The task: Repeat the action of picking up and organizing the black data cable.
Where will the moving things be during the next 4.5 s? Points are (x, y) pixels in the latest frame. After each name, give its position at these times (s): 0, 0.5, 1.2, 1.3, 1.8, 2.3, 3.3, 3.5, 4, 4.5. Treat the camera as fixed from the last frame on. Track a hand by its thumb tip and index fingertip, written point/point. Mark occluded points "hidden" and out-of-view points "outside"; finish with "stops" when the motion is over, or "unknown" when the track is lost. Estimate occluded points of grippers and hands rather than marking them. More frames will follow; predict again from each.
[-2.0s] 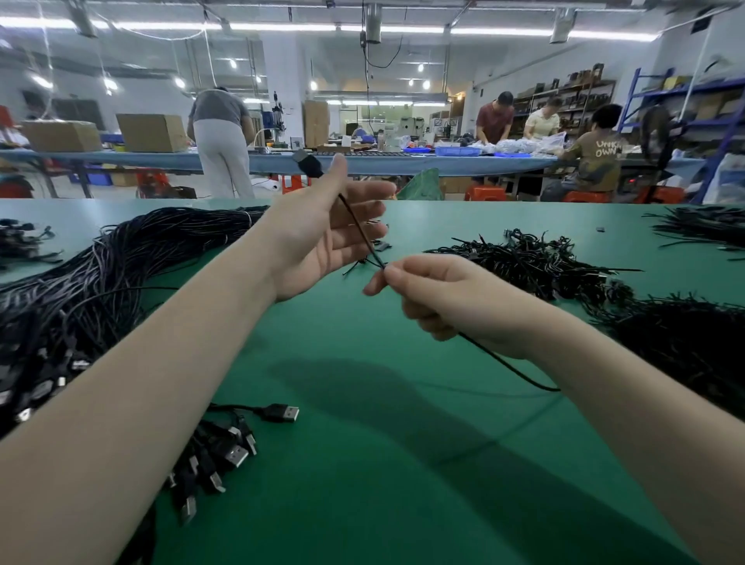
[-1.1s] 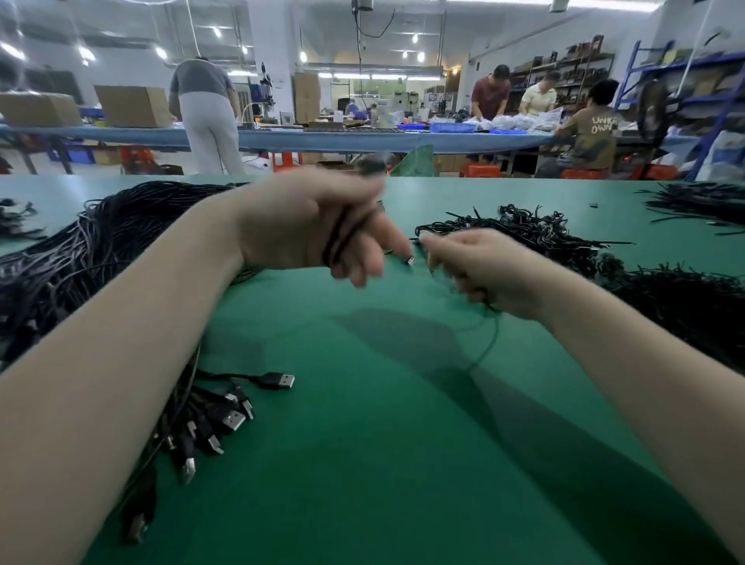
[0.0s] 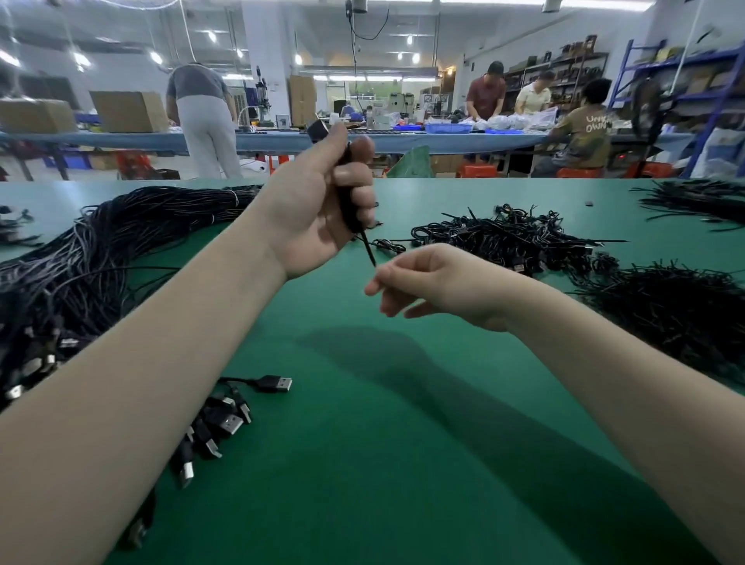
black USB cable: (348, 198) (383, 248) (389, 287) (392, 289) (411, 276) (414, 314) (411, 305) (405, 290) (379, 275) (390, 297)
left hand: (351, 128)/(376, 151) (397, 205)/(409, 224) (390, 263)/(404, 277) (390, 262)/(404, 277) (390, 278)/(376, 239) (410, 317)/(401, 308) (403, 306)/(384, 323) (396, 294)/(384, 314) (377, 282)/(377, 302) (393, 303)/(376, 317)
right hand: (374, 270)/(367, 295) (392, 240)/(388, 256) (374, 309)/(403, 319) (373, 300)/(377, 296) (415, 286)/(433, 309) (409, 315)/(435, 336) (593, 279)/(582, 294) (553, 261)/(544, 270) (399, 265)/(390, 257) (397, 272)/(391, 268)

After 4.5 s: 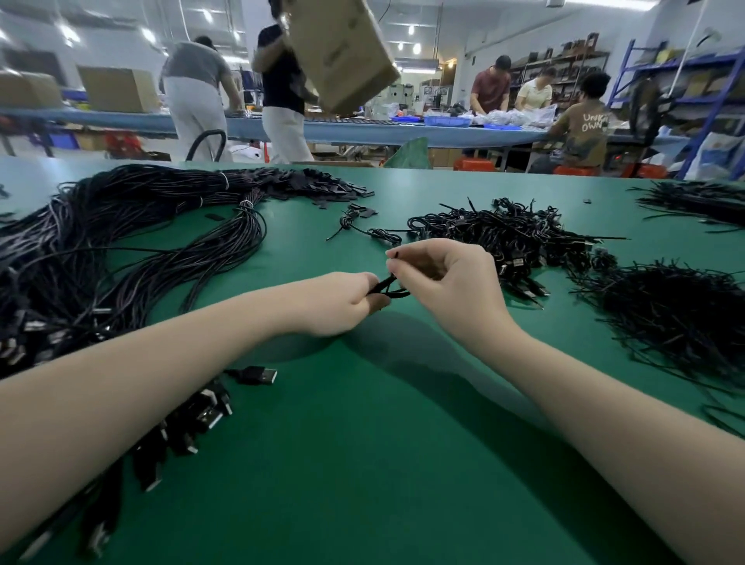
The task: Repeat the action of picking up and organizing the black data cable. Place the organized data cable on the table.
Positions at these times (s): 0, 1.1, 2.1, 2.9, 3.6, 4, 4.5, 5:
black USB cable: (384, 288) (389, 261) (399, 276) (406, 281) (386, 299) (395, 293) stops
black twist tie: (390, 277) (394, 283) (406, 276) (413, 275) (394, 278) (402, 279) (396, 282) (402, 284)
left hand: (387, 294)/(368, 307) (389, 271)/(384, 292) (383, 277)/(378, 317) (394, 296)/(410, 266) (389, 265)/(382, 262) (384, 302)/(408, 261) (390, 264)/(378, 268) (396, 307)/(413, 266)
right hand: (392, 260)/(386, 256) (394, 278)/(400, 283) (413, 279)/(402, 275) (427, 270)/(419, 267) (412, 276)/(410, 273) (417, 277)/(409, 273) (422, 275)/(418, 277) (416, 284)/(414, 282)

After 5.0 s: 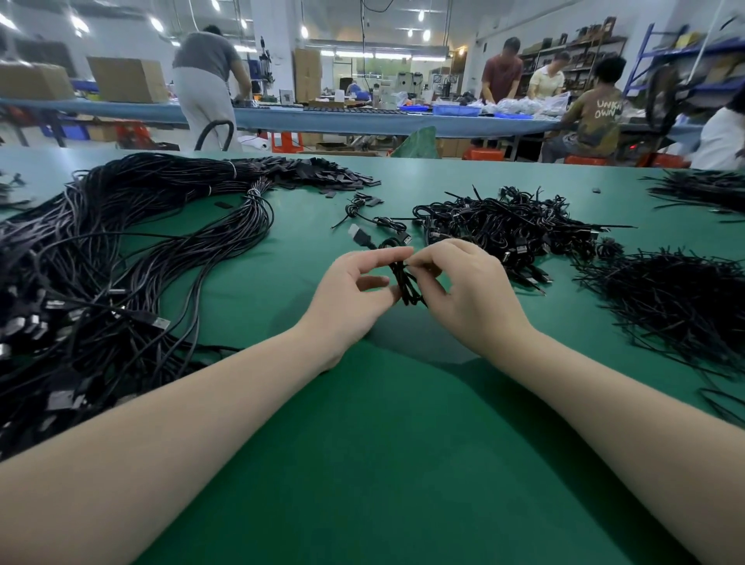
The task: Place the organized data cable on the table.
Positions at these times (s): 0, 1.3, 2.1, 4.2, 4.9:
black USB cable: (402, 276) (395, 289) (399, 291) (444, 236) hidden
black USB cable: hidden hidden hidden (153, 199) (320, 252)
tied bunch of black USB cables: (187, 250) (225, 233) (238, 199) (214, 290) (214, 290)
black twist tie: (405, 268) (399, 287) (404, 287) hidden hidden
left hand: (398, 291)/(416, 250) (252, 231)/(217, 228) (263, 207)/(265, 189) (184, 51)/(200, 65) (385, 234)/(400, 236)
right hand: (418, 268)/(416, 266) (407, 289)/(405, 291) (411, 289)/(411, 293) (462, 229)/(456, 233) (379, 206)/(394, 215)

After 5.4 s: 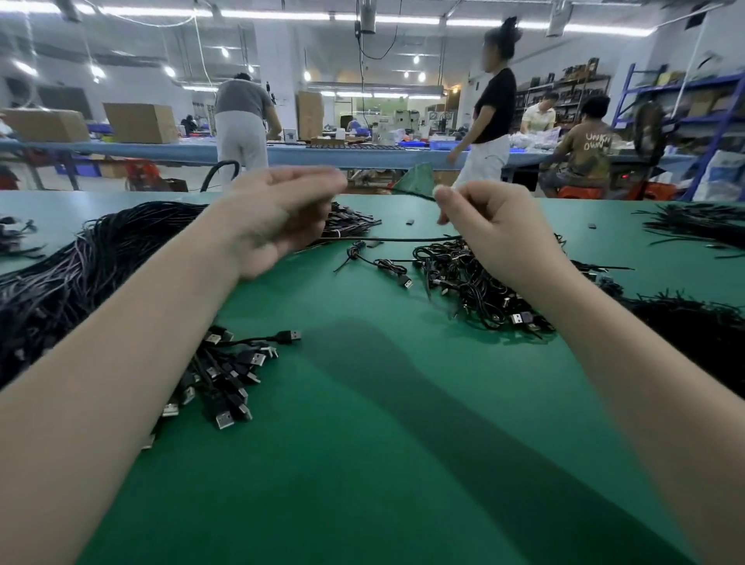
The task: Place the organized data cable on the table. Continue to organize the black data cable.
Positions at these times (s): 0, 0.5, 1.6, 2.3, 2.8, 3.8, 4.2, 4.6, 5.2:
black USB cable: (413, 196) (345, 209) (338, 218) (327, 207) (356, 231) (378, 250) (393, 254) (397, 246) (423, 292)
left hand: (346, 181)/(340, 185) (310, 97)/(331, 111) (329, 165)/(380, 201) (318, 115)/(373, 132) (355, 174)/(402, 199) (395, 193)/(413, 227) (401, 203)/(426, 231) (410, 213)/(431, 241) (388, 296)/(371, 251)
right hand: (435, 186)/(437, 224) (363, 240)/(360, 285) (371, 235)/(360, 271) (362, 298)/(370, 335) (369, 252)/(367, 286) (384, 252)/(380, 263) (400, 237)/(385, 257) (372, 265)/(375, 275) (422, 306)/(432, 328)

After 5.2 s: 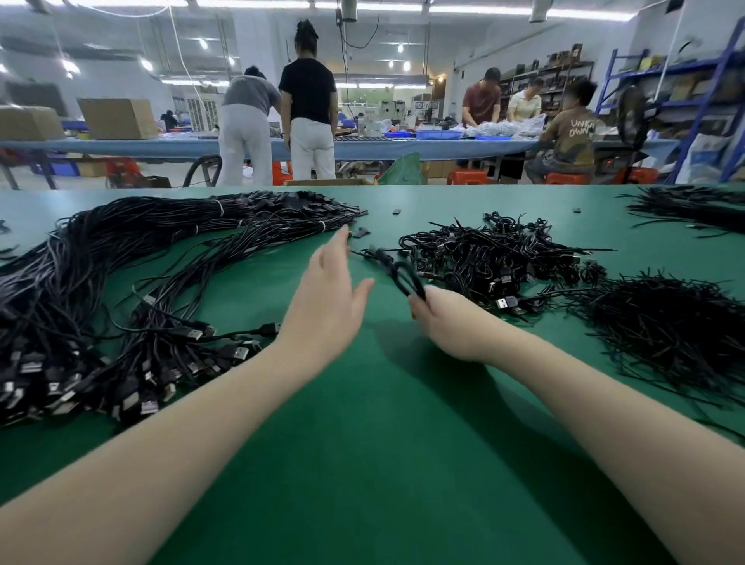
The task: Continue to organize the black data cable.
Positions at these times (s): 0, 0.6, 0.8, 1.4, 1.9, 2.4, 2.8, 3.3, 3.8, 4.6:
black USB cable: (407, 280) (421, 315) (418, 304) (395, 288) (386, 284) (382, 281) (382, 281) (382, 282) (395, 300) (440, 337)
black twist tie: hidden hidden hidden hidden hidden hidden hidden hidden (409, 319) (425, 321)
left hand: (371, 284)/(353, 239) (418, 310)/(398, 330) (406, 309)/(394, 331) (393, 296)/(392, 323) (382, 287)/(378, 313) (380, 284)/(377, 312) (379, 283)/(377, 310) (380, 285)/(376, 312) (397, 306)/(387, 329) (432, 335)/(412, 331)
right hand: (407, 293)/(417, 315) (454, 293)/(452, 302) (494, 269)/(491, 230) (632, 304)/(646, 305) (630, 305)/(632, 302) (626, 300)/(628, 297) (622, 299)/(630, 304) (549, 224)/(546, 219) (390, 277)/(390, 278) (413, 298)/(422, 306)

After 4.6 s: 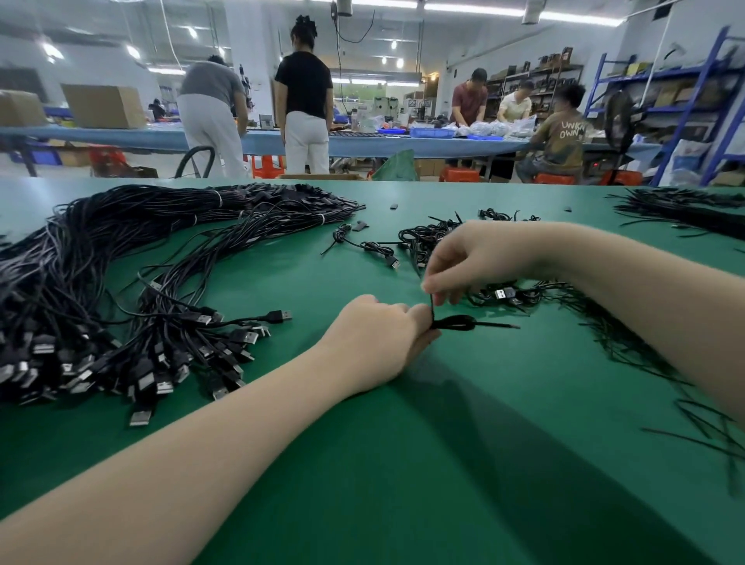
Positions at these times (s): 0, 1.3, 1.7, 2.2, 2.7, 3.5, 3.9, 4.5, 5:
black USB cable: (445, 324) (393, 270) (409, 285) (394, 291) (389, 288) (394, 288) (395, 291) (381, 289) (401, 289)
black twist tie: (432, 308) (391, 287) (413, 286) (400, 282) (399, 279) (398, 285) (397, 287) (391, 279) (403, 276)
left hand: (438, 321)/(417, 318) (389, 274)/(390, 282) (387, 267)/(409, 303) (376, 287)/(411, 278) (394, 272)/(399, 296) (376, 297)/(399, 250) (381, 298)/(398, 263) (389, 268)/(395, 309) (395, 292)/(403, 268)
right hand: (420, 285)/(429, 294) (391, 289)/(394, 294) (421, 290)/(421, 299) (413, 279)/(415, 284) (414, 275)/(413, 281) (411, 284)/(404, 286) (407, 285)/(399, 284) (411, 272)/(408, 277) (415, 275)/(411, 275)

